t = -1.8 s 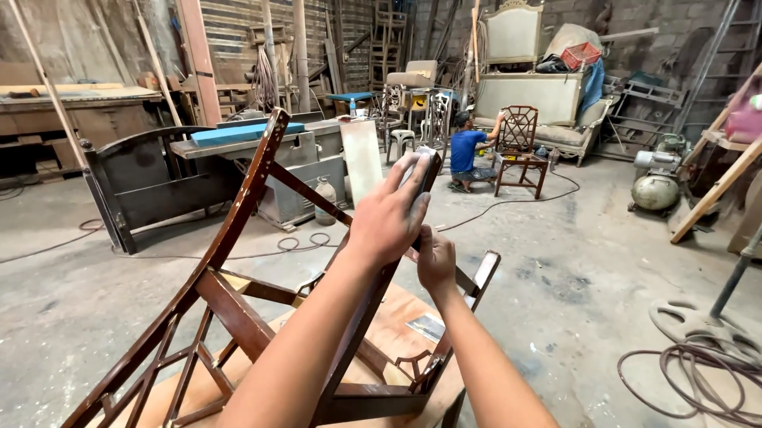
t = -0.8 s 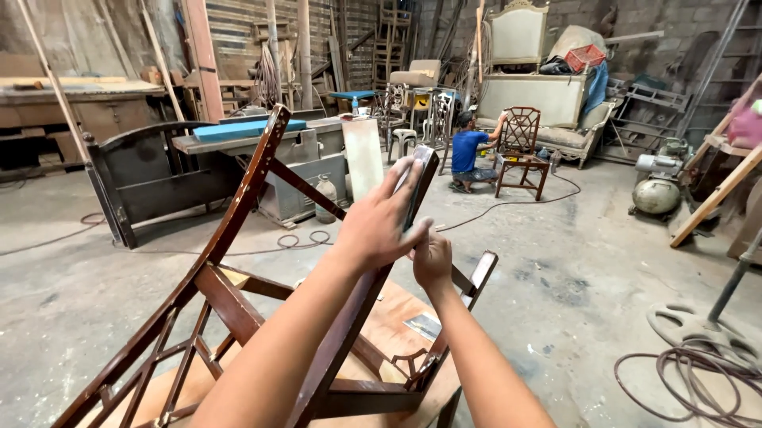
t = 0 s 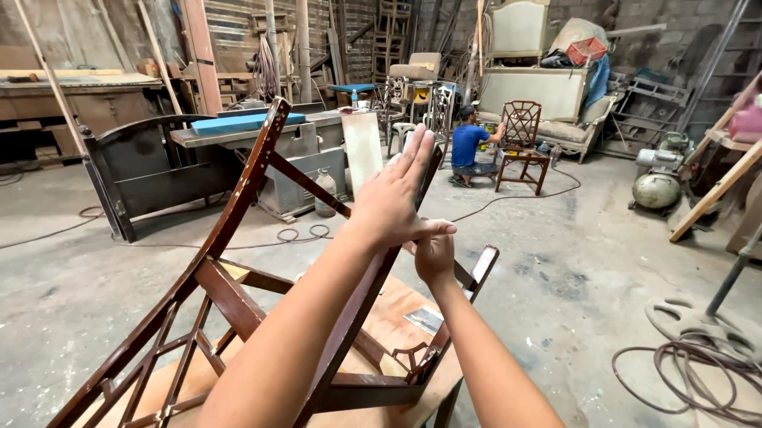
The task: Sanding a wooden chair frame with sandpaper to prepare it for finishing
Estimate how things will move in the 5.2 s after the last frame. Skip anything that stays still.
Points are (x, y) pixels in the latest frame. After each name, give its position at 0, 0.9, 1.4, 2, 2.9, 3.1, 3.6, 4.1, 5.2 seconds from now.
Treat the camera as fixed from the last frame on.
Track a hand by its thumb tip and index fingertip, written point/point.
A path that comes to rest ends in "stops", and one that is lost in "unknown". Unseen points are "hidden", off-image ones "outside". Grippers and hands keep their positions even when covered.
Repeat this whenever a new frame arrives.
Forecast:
folded grey sandpaper: (417, 139) (421, 171) (418, 167) (416, 173) (414, 153) (414, 149) (415, 148) (425, 152) (429, 153)
left hand: (452, 237)/(430, 138) (424, 196)/(427, 155) (420, 188)/(426, 152) (414, 197)/(421, 160) (418, 185)/(426, 146) (417, 186)/(426, 147) (413, 187)/(426, 147) (422, 192)/(433, 149) (428, 210)/(433, 157)

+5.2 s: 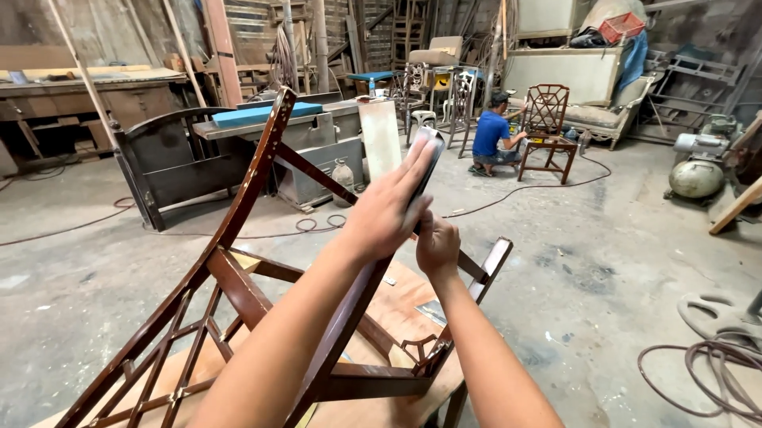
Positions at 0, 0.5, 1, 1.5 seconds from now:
folded grey sandpaper: (430, 141) (420, 140) (411, 160) (410, 186)
left hand: (429, 201)/(434, 146) (447, 219)/(428, 138) (440, 238)/(421, 152) (404, 233)/(428, 192)

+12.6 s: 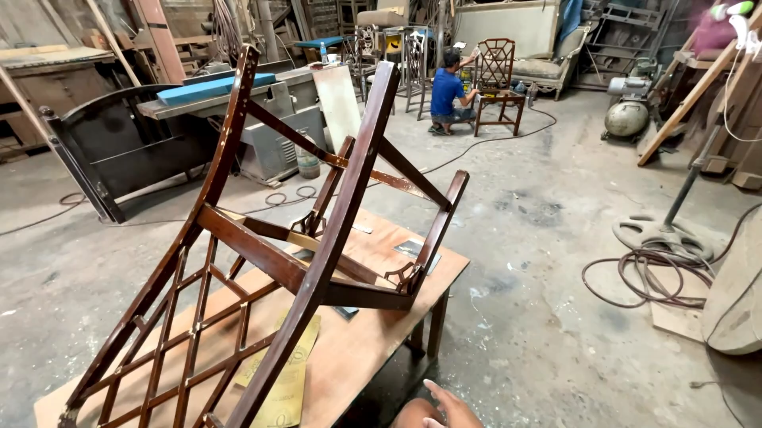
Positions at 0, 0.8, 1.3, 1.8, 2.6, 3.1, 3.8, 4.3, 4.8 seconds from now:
folded grey sandpaper: hidden hidden hidden outside (247, 345) (249, 347) (249, 349) (241, 351) (249, 347)
right hand: (421, 418)/(427, 379) (427, 418)/(428, 380) (407, 407)/(423, 398) (397, 372)/(398, 372) (373, 274)/(368, 290) (368, 274)/(363, 293) (373, 276)/(364, 293) (369, 277)/(359, 290) (363, 278)/(353, 288)

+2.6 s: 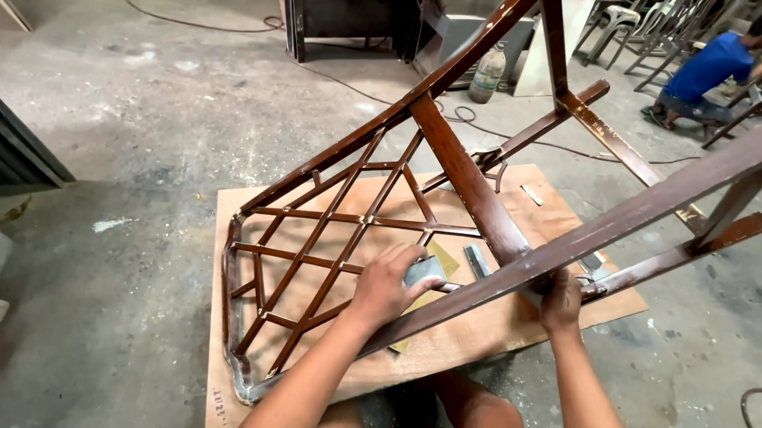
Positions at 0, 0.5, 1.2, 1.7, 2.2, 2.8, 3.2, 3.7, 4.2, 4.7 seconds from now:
folded grey sandpaper: (424, 272) (422, 273) (419, 274) (405, 267) (411, 266) (399, 274) (361, 279) (338, 270) (338, 266) (317, 265)
left hand: (436, 281)/(427, 257) (440, 284)/(426, 259) (437, 287)/(417, 264) (423, 278)/(406, 259) (431, 278)/(415, 259) (403, 308)/(410, 281) (418, 327)/(378, 277) (396, 292)/(342, 267) (398, 288)/(340, 263) (370, 284)/(323, 257)
right hand: (566, 269)/(539, 275) (567, 268)/(539, 280) (568, 272)/(537, 278) (560, 269)/(532, 271) (555, 267)/(528, 265) (551, 263)/(532, 272) (553, 261)/(535, 278) stops

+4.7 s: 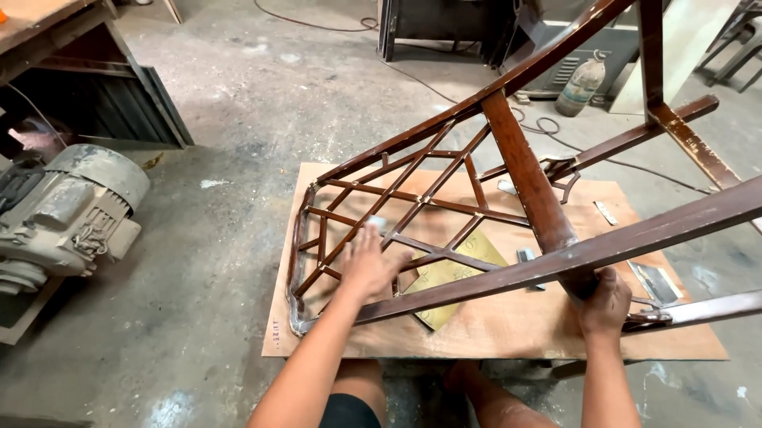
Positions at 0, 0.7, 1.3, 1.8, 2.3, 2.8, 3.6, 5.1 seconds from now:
folded grey sandpaper: (374, 226) (366, 219) (375, 218) (391, 222) (394, 227) (423, 233) (438, 240) (484, 255)
left hand: (417, 249)/(379, 222) (410, 238)/(366, 217) (413, 239)/(376, 215) (429, 251)/(390, 218) (433, 257)/(391, 221) (462, 281)/(423, 231) (485, 292)/(440, 243) (480, 327)/(489, 256)

